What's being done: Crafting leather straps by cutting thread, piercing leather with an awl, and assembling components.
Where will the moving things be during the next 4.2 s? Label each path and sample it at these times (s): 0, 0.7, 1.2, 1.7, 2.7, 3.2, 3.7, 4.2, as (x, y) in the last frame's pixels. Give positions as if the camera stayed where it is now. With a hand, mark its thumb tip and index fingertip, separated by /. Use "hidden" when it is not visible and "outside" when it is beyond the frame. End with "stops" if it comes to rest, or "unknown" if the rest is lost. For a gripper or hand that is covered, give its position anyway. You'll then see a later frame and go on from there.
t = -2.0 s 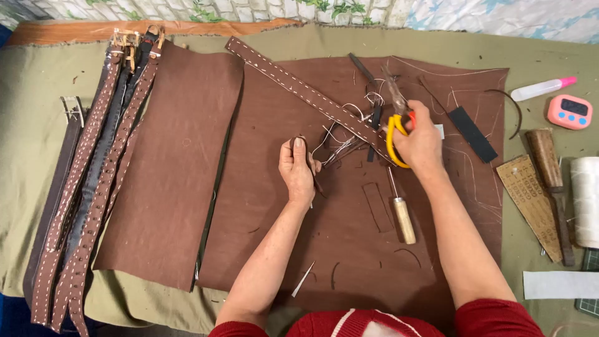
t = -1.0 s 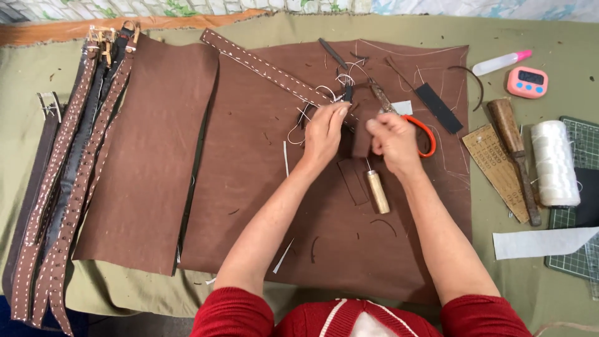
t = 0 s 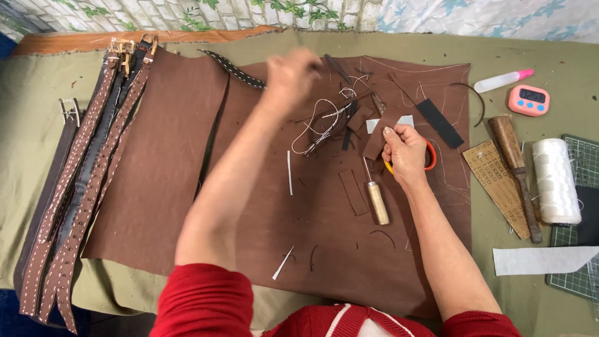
brown leather strap with white stitching, no buckle: (260, 83) (53, 290) (312, 161) (314, 172) (312, 173) (312, 179) (308, 181) (307, 184)
short brown leather piece: (379, 135) (378, 135) (379, 136) (359, 113) (350, 127) (372, 105) stops
left hand: (313, 73)/(319, 66) (245, 92)/(239, 80) (345, 133)/(350, 118) (325, 122)/(329, 121) (343, 132)/(341, 119) (351, 139)/(350, 125) stops
right hand: (385, 130)/(388, 134) (383, 131)/(385, 133) (386, 133)/(387, 134) (361, 113)/(367, 111) (360, 136)/(359, 128) (378, 102)/(384, 105) stops

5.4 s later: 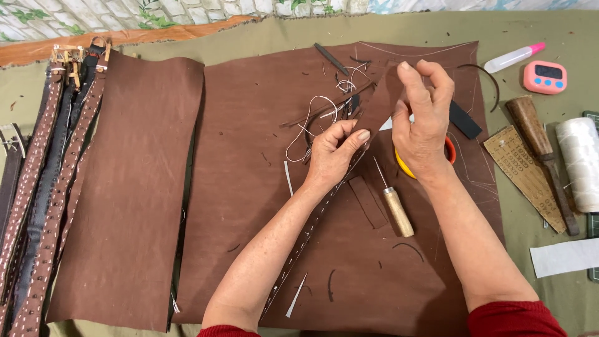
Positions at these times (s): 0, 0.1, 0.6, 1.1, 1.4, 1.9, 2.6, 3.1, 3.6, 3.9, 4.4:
short brown leather piece: (381, 101) (379, 100) (365, 114) (363, 113) (356, 112) (359, 110) (384, 116) (384, 116) (382, 116) (380, 116) (371, 118)
left hand: (365, 133)/(365, 133) (364, 132)/(365, 131) (359, 128)/(360, 122) (361, 127)/(356, 113) (353, 124)/(349, 116) (356, 124)/(351, 111) (374, 139)/(372, 125) (370, 138)/(369, 129) (371, 137)/(369, 132) (370, 136)/(367, 132) (365, 133)/(362, 129)
right hand: (411, 99)/(404, 69) (406, 92)/(394, 77) (372, 110)/(365, 105) (370, 111)/(364, 107) (373, 115)/(363, 117) (376, 110)/(365, 96) (407, 93)/(387, 87) (407, 93)/(389, 86) (400, 98)/(386, 87) (403, 102)/(385, 88) (378, 111)/(368, 102)

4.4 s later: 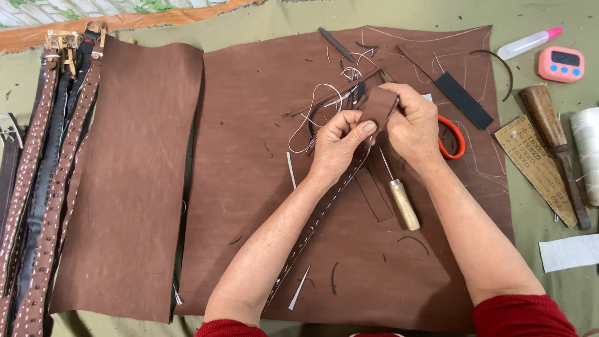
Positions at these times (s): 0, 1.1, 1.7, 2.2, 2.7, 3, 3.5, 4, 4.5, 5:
short brown leather piece: (378, 108) (368, 106) (358, 104) (361, 102) (357, 102) (359, 102) (353, 105) (354, 104) (362, 103) (392, 90)
left hand: (372, 124)/(368, 119) (366, 120)/(356, 110) (359, 118)/(351, 112) (355, 116)/(353, 108) (356, 116)/(351, 109) (355, 112)/(351, 103) (347, 110)/(339, 91) (351, 111)/(342, 90) (358, 116)/(353, 106) (380, 142)/(373, 128)
right hand: (385, 100)/(375, 91) (377, 109)/(365, 107) (359, 116)/(355, 109) (363, 108)/(363, 102) (369, 109)/(368, 98) (365, 109)/(365, 97) (358, 116)/(359, 93) (355, 115)/(356, 92) (363, 110)/(363, 107) (385, 97)/(390, 105)

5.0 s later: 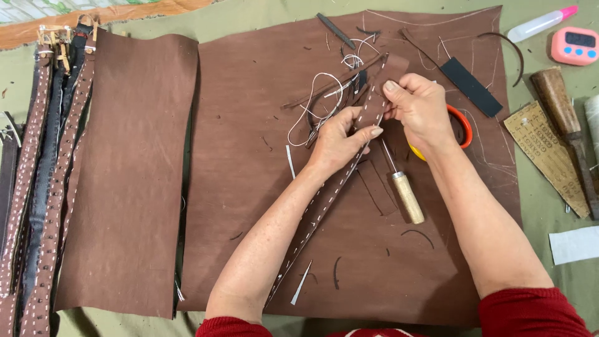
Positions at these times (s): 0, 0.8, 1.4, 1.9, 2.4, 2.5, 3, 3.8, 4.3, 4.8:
short brown leather piece: (393, 75) (368, 88) (362, 89) (367, 89) (367, 89) (368, 89) (370, 88) (368, 89) stops
left hand: (381, 130)/(373, 115) (356, 105)/(354, 101) (353, 104)/(352, 104) (325, 94)/(355, 106) (367, 116)/(359, 108) (365, 116)/(358, 106) (366, 114)/(360, 107) (365, 117)/(361, 110) (357, 115)/(356, 106) (356, 112)/(357, 105)
right hand: (385, 83)/(391, 91) (364, 97)/(371, 108) (372, 87)/(367, 95) (371, 91)/(372, 99) (368, 92)/(369, 100) (369, 92)/(369, 99) (369, 92)/(366, 95) (369, 96)/(367, 95) (367, 97)/(364, 98) (367, 97)/(369, 100)

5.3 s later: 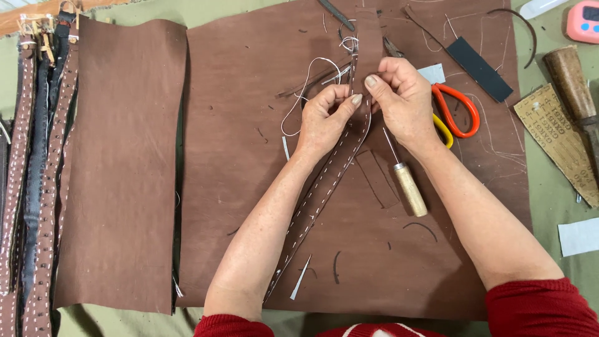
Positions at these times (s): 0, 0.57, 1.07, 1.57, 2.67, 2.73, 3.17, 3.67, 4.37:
short brown leather piece: (369, 51) (371, 55) (374, 56) (374, 61) (376, 85) (376, 85) (376, 87) (364, 79) (366, 78)
left hand: (357, 98)/(357, 99) (361, 99)/(361, 99) (361, 99)/(361, 103) (364, 101)/(360, 107) (365, 105)/(361, 110) (365, 105)/(362, 109) (365, 109)/(362, 111) (357, 101)/(357, 100) (354, 94)/(351, 86)
right hand: (367, 78)/(369, 71) (370, 79)/(376, 62) (377, 74)/(380, 53) (376, 74)/(397, 38) (376, 77)/(378, 62) (377, 77)/(378, 62) (376, 78)/(377, 65) (364, 88)/(366, 85) (366, 89)/(372, 88)

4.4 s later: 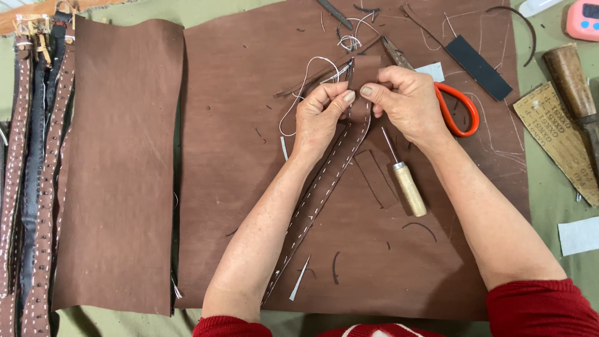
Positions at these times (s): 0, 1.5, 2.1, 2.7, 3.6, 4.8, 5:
short brown leather piece: (364, 76) (354, 76) (354, 76) (354, 74) (353, 74) (356, 75) (350, 73)
left hand: (352, 92)/(349, 83) (350, 91)/(348, 92) (350, 91)/(347, 92) (351, 91)/(347, 93) (352, 91)/(344, 100) (353, 92)/(351, 94) (349, 91)/(349, 90)
right hand: (364, 87)/(370, 86) (360, 81)/(362, 103) (359, 81)/(360, 100) (358, 81)/(359, 100) (357, 82)/(363, 102) (357, 84)/(362, 101) (360, 82)/(357, 85)

